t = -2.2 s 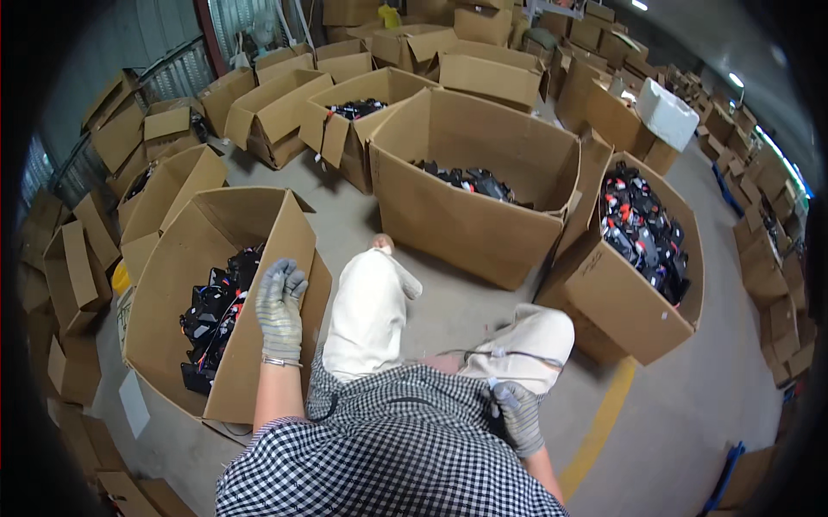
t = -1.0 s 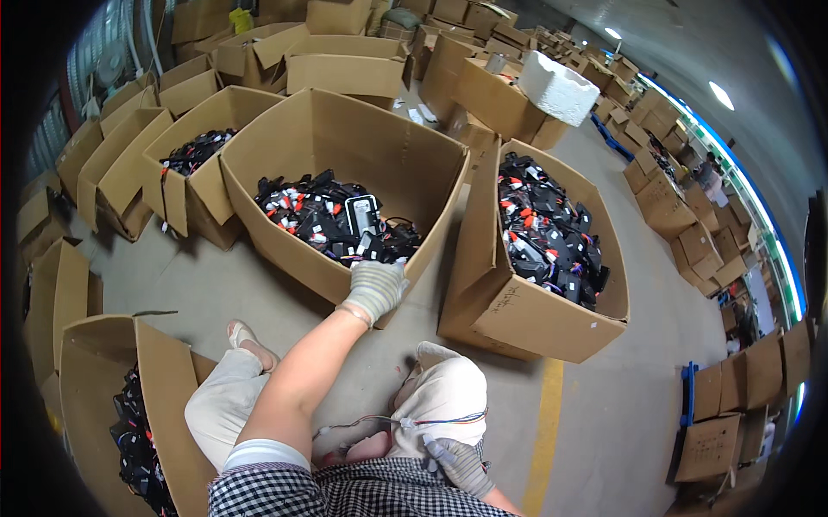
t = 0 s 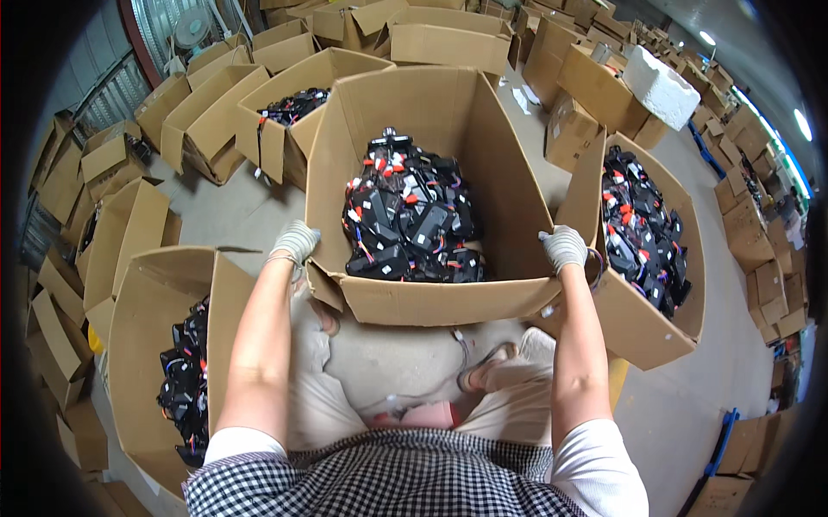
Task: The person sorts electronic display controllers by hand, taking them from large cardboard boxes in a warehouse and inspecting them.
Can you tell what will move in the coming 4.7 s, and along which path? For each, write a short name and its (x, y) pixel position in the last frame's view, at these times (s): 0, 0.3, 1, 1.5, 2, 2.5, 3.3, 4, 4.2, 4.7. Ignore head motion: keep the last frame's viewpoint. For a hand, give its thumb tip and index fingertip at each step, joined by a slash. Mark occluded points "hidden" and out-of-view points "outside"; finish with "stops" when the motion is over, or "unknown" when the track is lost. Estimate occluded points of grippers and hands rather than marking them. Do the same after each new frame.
large cardboard box of controllers: (427, 200) (440, 262) (454, 290) (459, 294) (456, 315) (459, 306) (449, 345) stops
multicolored test cable with white plug: (559, 233) hidden hidden hidden hidden hidden (492, 406) (430, 459) (409, 454) (405, 449)
black display controller with cable: hidden hidden hidden hidden hidden (373, 341) (380, 355) (369, 379) (366, 375) (366, 372)
left hand: (323, 234)/(312, 235) (334, 373)/(327, 367) (322, 349)/(314, 345) (319, 323)/(308, 317) (333, 325)/(308, 308) (363, 394)/(376, 382) (362, 395)/(368, 382) (399, 462)/(404, 449) (402, 456)/(406, 437) (390, 455)/(393, 450)
right hand: (544, 235)/(556, 238) (563, 382)/(570, 370) (589, 305)/(596, 305) (573, 307)/(583, 309) (579, 299)/(586, 301) (573, 290)/(580, 290) (489, 416)/(497, 396) (442, 461)/(431, 466) (420, 455)/(413, 463) (416, 454)/(413, 453)

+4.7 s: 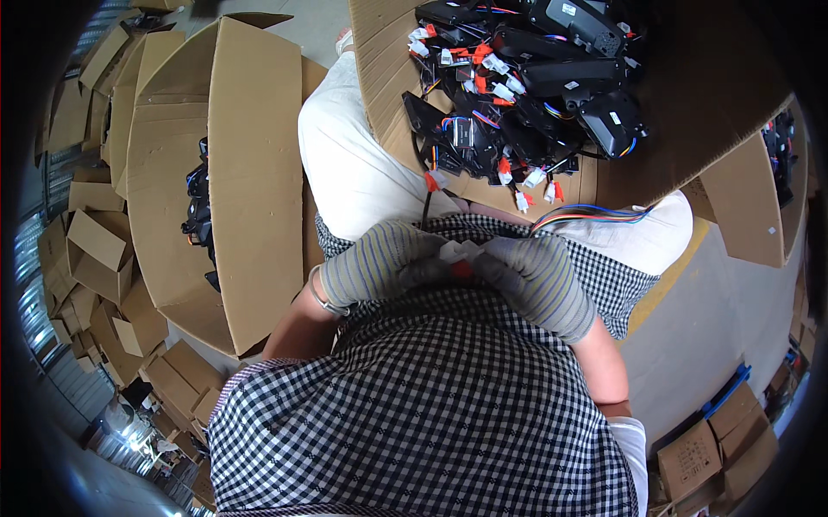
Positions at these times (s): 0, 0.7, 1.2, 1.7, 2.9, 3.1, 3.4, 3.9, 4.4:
multicolored test cable with white plug: (471, 252) (445, 290) (449, 285) (475, 230) (499, 211) (481, 223) (466, 248) (471, 248) (449, 272)
black display controller with cable: (422, 118) (422, 123) (344, 133) (153, 199) hidden hidden hidden hidden hidden
black display controller with cable: hidden hidden hidden hidden (405, 133) (403, 121) (405, 121) (407, 118) (416, 103)
left hand: (448, 259)/(453, 252) (411, 110)/(394, 108) (305, 146)/(296, 126) (172, 218)/(175, 196) (447, 243)/(475, 205) (432, 242)/(462, 203) (428, 252)/(444, 238) (436, 240)/(435, 242) (409, 101)/(381, 101)
right hand: (487, 262)/(483, 259) (455, 291)/(463, 295) (465, 287)/(447, 282) (486, 240)/(484, 247) (510, 219)/(494, 233) (499, 224)/(491, 243) (484, 249)/(482, 248) (485, 248)/(483, 245) (453, 277)/(455, 272)

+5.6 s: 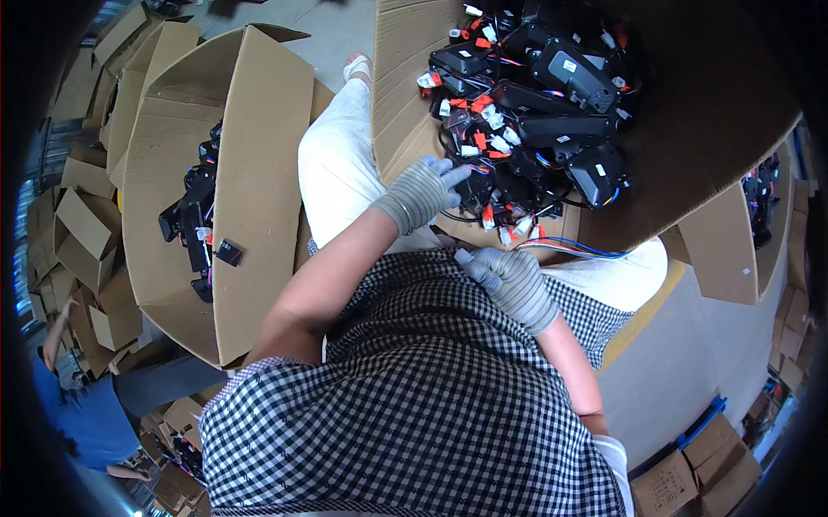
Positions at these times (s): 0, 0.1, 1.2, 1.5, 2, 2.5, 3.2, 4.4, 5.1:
multicolored test cable with white plug: (464, 258) (472, 263) (483, 269) (487, 269) (466, 289) (460, 291) (523, 240) (490, 241) (467, 273)
black display controller with cable: (476, 187) (477, 190) (490, 189) (494, 187) (498, 184) (479, 199) (224, 184) hidden hidden
left hand: (444, 201)/(455, 191) (447, 203)/(450, 198) (443, 276)/(457, 250) (435, 273)/(464, 246) (435, 275)/(451, 256) (449, 189)/(448, 189) (355, 183)/(363, 167) (459, 242)/(464, 220) (438, 263)/(442, 261)
right hand: (474, 269)/(465, 262) (484, 276)/(473, 263) (500, 269)/(487, 288) (511, 266)/(491, 274) (481, 283)/(470, 290) (468, 300)/(460, 299) (533, 246)/(516, 256) (508, 255)/(492, 255) (479, 276)/(473, 273)

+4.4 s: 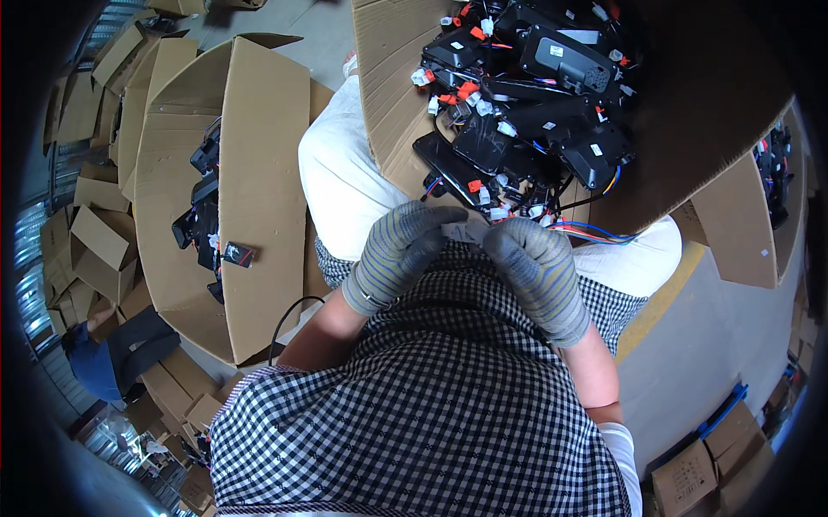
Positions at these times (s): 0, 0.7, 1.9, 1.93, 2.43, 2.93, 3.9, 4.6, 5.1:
multicolored test cable with white plug: (476, 231) (461, 264) (462, 269) (461, 269) (474, 266) (473, 259) (471, 230) (454, 265) (460, 274)
black display controller with cable: (449, 165) (449, 164) (176, 194) (188, 193) hidden hidden hidden hidden hidden
black display controller with cable: hidden hidden (485, 147) (485, 147) (479, 165) (468, 167) (424, 199) (447, 200) (458, 198)
left hand: (446, 234)/(452, 210) (432, 256)/(438, 253) (349, 168)/(345, 151) (389, 163)/(388, 148) (461, 198)/(458, 181) (432, 224)/(429, 212) (379, 278)/(387, 252) (426, 285)/(435, 270) (434, 291)/(436, 279)
right hand: (495, 245)/(480, 245) (473, 267)/(468, 263) (470, 277)/(465, 275) (470, 278)/(465, 276) (482, 276)/(483, 278) (482, 269)/(483, 265) (472, 234)/(477, 234) (470, 272)/(471, 278) (472, 284)/(473, 280)

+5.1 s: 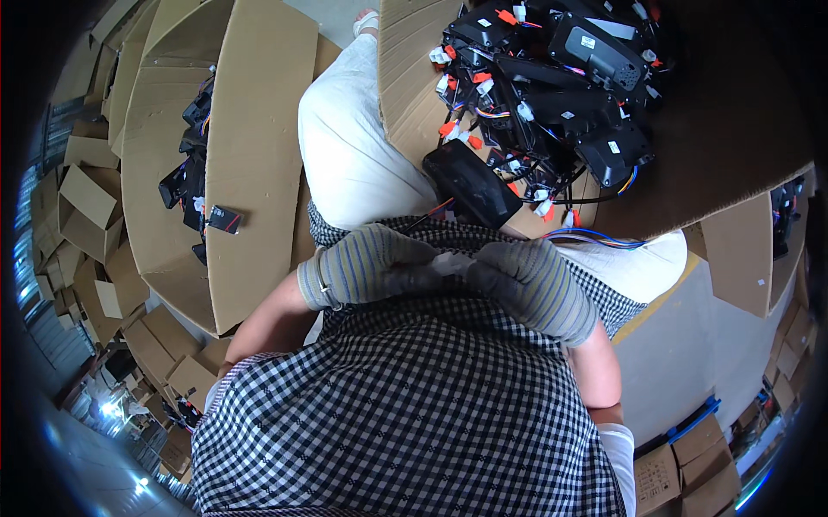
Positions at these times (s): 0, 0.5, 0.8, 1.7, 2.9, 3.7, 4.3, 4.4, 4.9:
multicolored test cable with white plug: (463, 265) (439, 321) (438, 321) (523, 219) (450, 311) (457, 308) (472, 257) (471, 262) (479, 253)
black display controller with cable: (472, 182) (483, 181) (493, 199) hidden hidden hidden hidden hidden hidden
black display controller with cable: hidden hidden hidden hidden (474, 143) (373, 106) (173, 162) stops
left hand: (433, 279)/(435, 264) (448, 167)/(442, 152) (474, 188)/(470, 186) (405, 177)/(418, 166) (433, 125)/(442, 137) (323, 122)/(304, 100) (465, 142)/(472, 136) (471, 147)/(476, 142) (458, 146)/(456, 137)
right hand: (476, 277)/(477, 271) (463, 322)/(458, 322) (464, 325)/(458, 327) (531, 226)/(520, 233) (463, 321)/(476, 332) (475, 307)/(490, 319) (485, 266)/(486, 283) (483, 273)/(486, 286) (488, 265)/(481, 270)

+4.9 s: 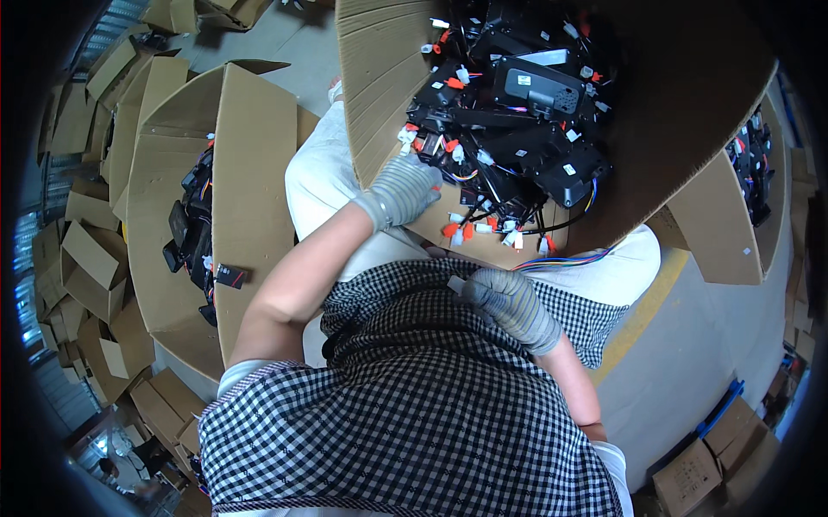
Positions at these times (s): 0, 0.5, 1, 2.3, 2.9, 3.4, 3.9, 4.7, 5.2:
multicolored test cable with white plug: (457, 284) (461, 253) (475, 251) (483, 293) (537, 279) (553, 267) (521, 241) (487, 242) (449, 257)
black display controller with cable: hidden (450, 175) (448, 179) (442, 213) (464, 219) (408, 231) (181, 229) stops
black display controller with cable: hidden hidden hidden hidden hidden hidden hidden (402, 196) (425, 195)
left hand: (433, 196)/(430, 188) (423, 253)/(432, 253) (403, 248)/(402, 242) (465, 284)/(474, 253) (451, 200)/(443, 188) (359, 222)/(359, 214) (368, 162)/(378, 154) (403, 245)/(417, 208) (426, 271)/(426, 242)
right hand: (465, 293)/(462, 299) (475, 263)/(465, 274) (484, 255)/(474, 266) (501, 286)/(493, 303) (554, 281)/(545, 286) (559, 260)/(549, 271) (532, 242)/(524, 253) (498, 242)/(485, 258) (467, 252)/(456, 275)

